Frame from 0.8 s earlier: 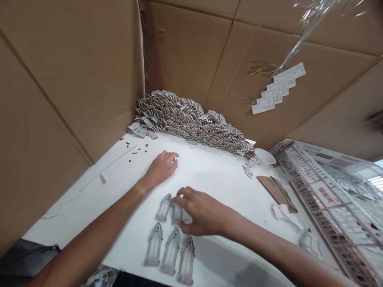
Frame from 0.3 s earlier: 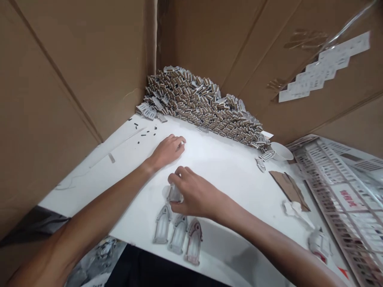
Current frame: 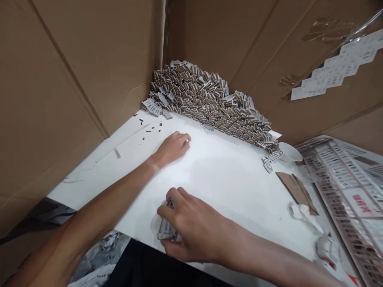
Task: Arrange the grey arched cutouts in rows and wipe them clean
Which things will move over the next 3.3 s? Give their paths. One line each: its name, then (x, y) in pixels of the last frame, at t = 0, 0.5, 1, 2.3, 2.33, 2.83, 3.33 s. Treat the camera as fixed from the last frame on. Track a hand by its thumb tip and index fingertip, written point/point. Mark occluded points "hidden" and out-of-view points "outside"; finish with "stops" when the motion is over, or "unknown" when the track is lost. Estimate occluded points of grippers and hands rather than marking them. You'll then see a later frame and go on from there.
stack of grey arched cutouts: (167, 225) (184, 226) (183, 237) (201, 230) (202, 226) (149, 101) (148, 103)
right hand: (165, 243)/(167, 222) (179, 243)/(181, 226) (179, 257)/(183, 230) (202, 232)/(195, 226) (203, 230)/(195, 223) (148, 106)/(149, 97) (145, 111)/(147, 93)

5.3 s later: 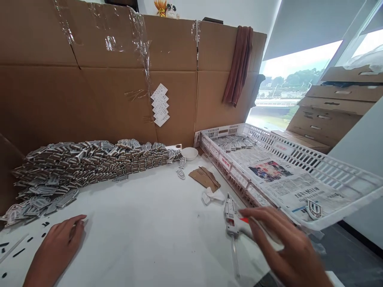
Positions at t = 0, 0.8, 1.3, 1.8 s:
right hand: (250, 220)/(241, 209) (225, 151)/(223, 153) unknown

